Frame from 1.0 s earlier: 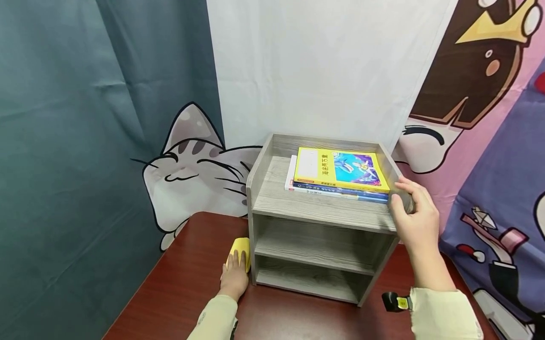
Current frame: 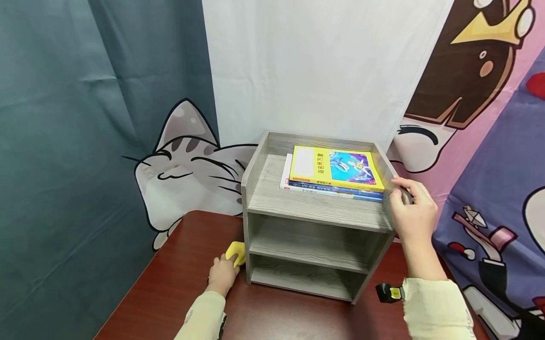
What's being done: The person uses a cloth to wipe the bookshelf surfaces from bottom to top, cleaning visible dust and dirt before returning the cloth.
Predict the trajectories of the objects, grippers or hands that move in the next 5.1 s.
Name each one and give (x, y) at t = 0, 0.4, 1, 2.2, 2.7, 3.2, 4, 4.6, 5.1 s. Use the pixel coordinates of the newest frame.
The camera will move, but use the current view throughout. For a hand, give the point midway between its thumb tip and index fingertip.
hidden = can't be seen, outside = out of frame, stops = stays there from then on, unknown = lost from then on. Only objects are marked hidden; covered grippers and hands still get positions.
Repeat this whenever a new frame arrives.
yellow cloth: (236, 253) (233, 256) (235, 282) (268, 268) (267, 269) (266, 266) (269, 265) (290, 268) (267, 264)
left hand: (236, 264) (228, 267) (232, 288) (270, 272) (272, 281) (275, 275) (278, 277) (296, 278) (271, 278)

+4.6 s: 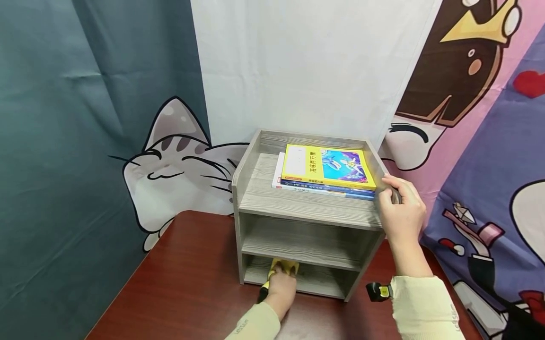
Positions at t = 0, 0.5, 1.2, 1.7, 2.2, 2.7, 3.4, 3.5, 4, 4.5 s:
yellow cloth: (283, 267) (260, 264) (274, 266) (288, 268) (302, 271) (310, 271) (326, 274) (326, 274) (333, 277) (341, 285)
left hand: (290, 277) (264, 278) (286, 274) (301, 276) (316, 278) (320, 281) (334, 297) (335, 296) (340, 292) (346, 290)

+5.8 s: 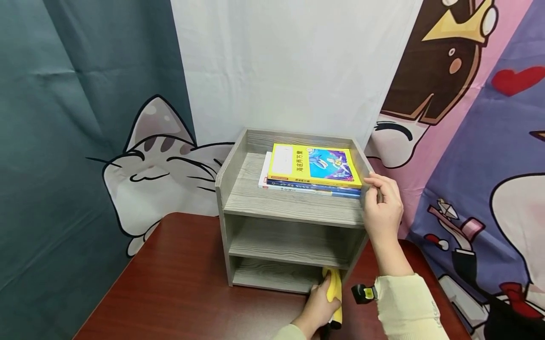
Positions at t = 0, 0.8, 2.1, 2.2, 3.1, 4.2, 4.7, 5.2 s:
yellow cloth: (334, 288) (339, 287) (326, 277) (324, 277) (275, 272) (248, 271) (240, 288) (237, 284)
left hand: (335, 290) (339, 284) (329, 289) (327, 288) (274, 280) (249, 282) (216, 252) (229, 214)
right hand: (372, 183) (373, 183) (372, 183) (372, 183) (372, 182) (363, 194) (248, 281) (238, 275)

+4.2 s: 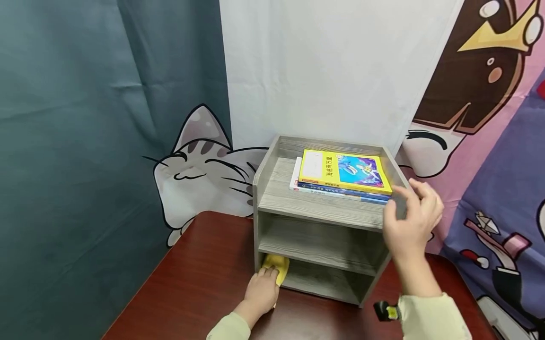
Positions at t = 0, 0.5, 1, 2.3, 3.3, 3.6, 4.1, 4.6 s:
yellow cloth: (275, 268) (268, 282) (264, 280) (258, 271) (262, 271) (263, 270) (266, 266) (308, 289)
left hand: (276, 279) (248, 247) (261, 212) (263, 216) (262, 219) (262, 219) (262, 219) (259, 195)
right hand: (393, 197) (276, 276) (265, 271) (260, 265) (260, 271) (261, 275) (267, 276) (309, 295)

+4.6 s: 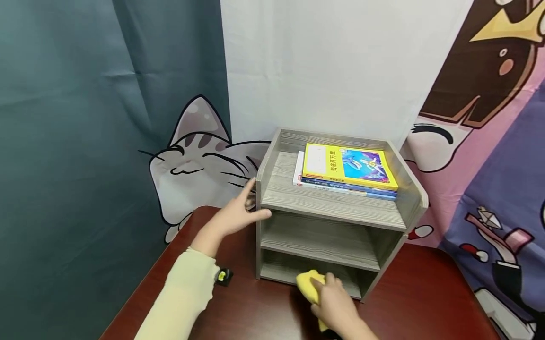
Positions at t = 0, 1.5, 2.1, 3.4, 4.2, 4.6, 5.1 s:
yellow cloth: (312, 287) (325, 242) (344, 244) (318, 237) (291, 231) (278, 229) (267, 234)
left hand: (262, 192) (262, 168) stops
right hand: (312, 293) (323, 251) (346, 254) (315, 247) (286, 240) (274, 238) (264, 232)

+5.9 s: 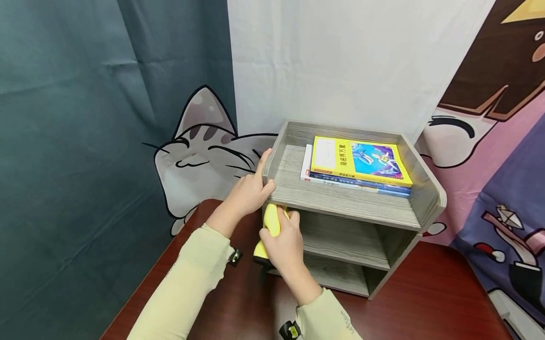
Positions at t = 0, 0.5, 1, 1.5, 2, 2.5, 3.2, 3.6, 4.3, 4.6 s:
yellow cloth: (269, 228) (271, 229) (276, 228) (304, 233) (348, 241) (365, 244) (370, 249) (386, 265) (379, 246) (387, 256)
left hand: (269, 164) (270, 164) (270, 164) (269, 164) (269, 164) (277, 192) (359, 247) (386, 250) (385, 263) (392, 262)
right hand: (268, 220) (269, 223) (276, 239) (307, 245) (352, 255) (371, 255) (371, 257) (441, 192) (431, 181) (432, 181)

